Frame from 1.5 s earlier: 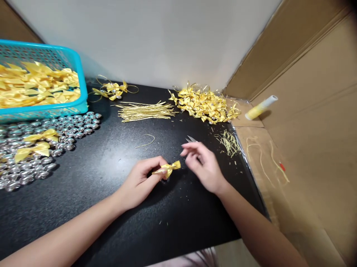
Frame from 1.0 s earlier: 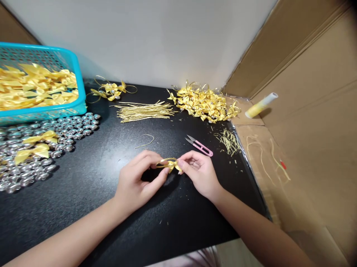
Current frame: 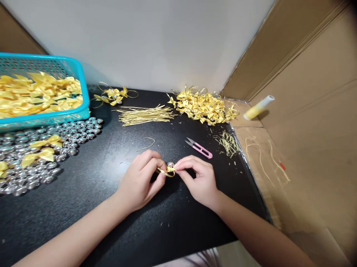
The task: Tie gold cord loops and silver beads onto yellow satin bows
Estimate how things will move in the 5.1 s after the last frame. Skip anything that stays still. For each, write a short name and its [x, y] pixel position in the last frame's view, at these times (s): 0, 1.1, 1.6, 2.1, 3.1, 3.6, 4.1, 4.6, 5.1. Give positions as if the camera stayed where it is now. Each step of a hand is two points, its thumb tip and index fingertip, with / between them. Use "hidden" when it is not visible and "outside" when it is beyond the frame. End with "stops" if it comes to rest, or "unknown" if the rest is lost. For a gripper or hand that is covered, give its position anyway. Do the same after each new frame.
yellow satin bow with silver bead: [170, 168] [173, 169] [169, 164] [170, 166] [134, 82] [144, 82] [139, 81] [152, 97] [159, 85]
left hand: [161, 169]/[163, 173] [171, 169]/[169, 174] [167, 163]/[166, 163] [169, 162]/[164, 171] unknown
right hand: [177, 170]/[174, 173] [179, 163]/[178, 169] [176, 167]/[176, 166] [175, 158]/[174, 162] unknown

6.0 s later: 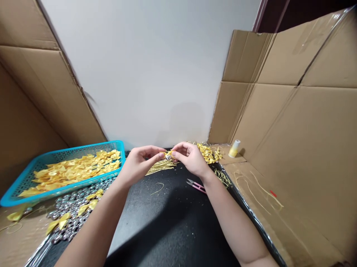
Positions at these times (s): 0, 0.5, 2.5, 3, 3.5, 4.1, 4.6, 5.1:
yellow satin bow with silver bead: [168, 156] [210, 150] hidden hidden hidden hidden hidden hidden
short gold cord piece: [160, 188] [160, 188] [160, 188] [160, 188] [160, 185] [189, 195] hidden hidden
left hand: [168, 156]/[168, 154] [158, 150]/[155, 149] [153, 175]/[150, 176] [154, 187]/[153, 185] [158, 181]/[157, 183] [182, 188]/[177, 183] [192, 198]/[189, 196] [209, 195]/[206, 190]
right hand: [168, 154]/[173, 153] [207, 146]/[209, 147] unknown

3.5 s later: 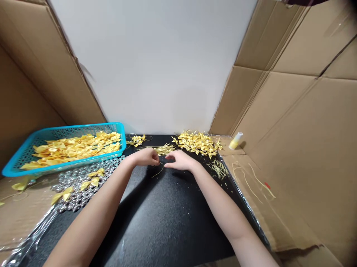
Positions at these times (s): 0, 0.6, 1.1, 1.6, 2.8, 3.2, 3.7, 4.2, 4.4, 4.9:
short gold cord piece: [160, 169] [188, 180] hidden hidden [229, 187] [240, 164] [240, 166] [239, 169] stops
long yellow thread strand: [261, 182] [261, 182] [261, 182] [261, 182] [261, 182] [257, 173] [257, 178] stops
left hand: [158, 165]/[156, 167] [182, 173]/[177, 168] [191, 183]/[187, 181] [207, 181]/[205, 177] [219, 186]/[212, 192] [238, 167]/[235, 165] [237, 172]/[231, 177] [224, 173]/[219, 174] [230, 176]/[234, 171] [224, 183]/[235, 174]
right hand: [165, 167]/[165, 162] [179, 173]/[181, 175] [262, 170]/[259, 171] [213, 174]/[212, 177] [229, 187]/[228, 189] [265, 176]/[264, 179] [263, 179]/[262, 180] stops

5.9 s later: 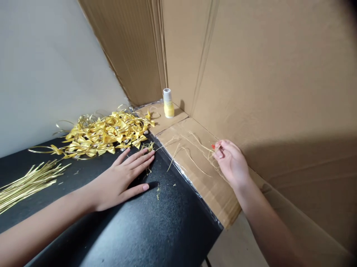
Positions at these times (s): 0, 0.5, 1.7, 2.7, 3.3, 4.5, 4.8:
long yellow thread strand: [211, 151] [210, 150] [214, 151] [215, 151] [214, 153] [218, 159] [196, 148]
left hand: [150, 185]/[158, 157] [173, 148]/[169, 147] [152, 191]/[152, 188] [151, 199]/[156, 194] [180, 224]/[179, 188] [179, 187]/[181, 177] [186, 201]/[193, 178]
right hand: [219, 143]/[221, 146] [219, 143]/[221, 146] [223, 140]/[224, 141] [232, 135]/[231, 137] [231, 133]/[233, 134] [219, 156]/[217, 158] [192, 150]/[190, 152]

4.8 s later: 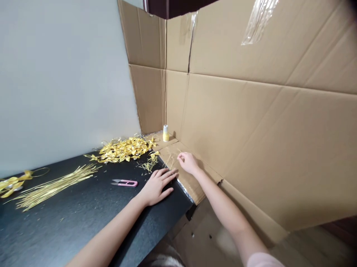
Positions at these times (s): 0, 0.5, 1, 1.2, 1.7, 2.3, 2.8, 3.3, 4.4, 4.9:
long yellow thread strand: [180, 155] [176, 154] [179, 152] [180, 152] [183, 150] [193, 147] [205, 161] [180, 150] [331, 190] [340, 207]
left hand: [172, 187]/[178, 174] [167, 181]/[169, 174] [167, 182]/[170, 175] [167, 181]/[170, 176] [166, 181]/[169, 176] [165, 181]/[168, 176] [165, 181]/[168, 176] [165, 181]/[168, 176] [227, 231]/[236, 208] [182, 155]/[186, 153]
right hand: [179, 158]/[177, 160] [176, 156]/[174, 158] [182, 150]/[185, 145] [182, 149]/[183, 148] [175, 144]/[176, 144] [194, 144]/[197, 146] [206, 161]/[208, 162] [173, 147]/[174, 143] outside unknown

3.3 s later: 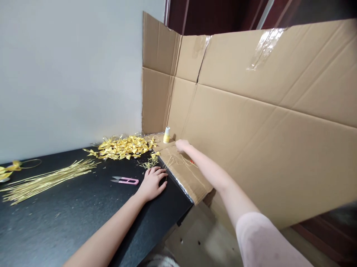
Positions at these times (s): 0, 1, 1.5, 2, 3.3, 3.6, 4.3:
long yellow thread strand: [180, 152] [309, 190] [315, 203] [321, 216] stops
left hand: [165, 181]/[168, 177] [224, 229]/[231, 209] [183, 158]/[186, 156] [184, 157]/[182, 162] [217, 201]/[221, 192] [187, 159]/[189, 159] [180, 153]/[179, 157]
right hand: [173, 149]/[175, 145] [335, 179]/[334, 183] unknown

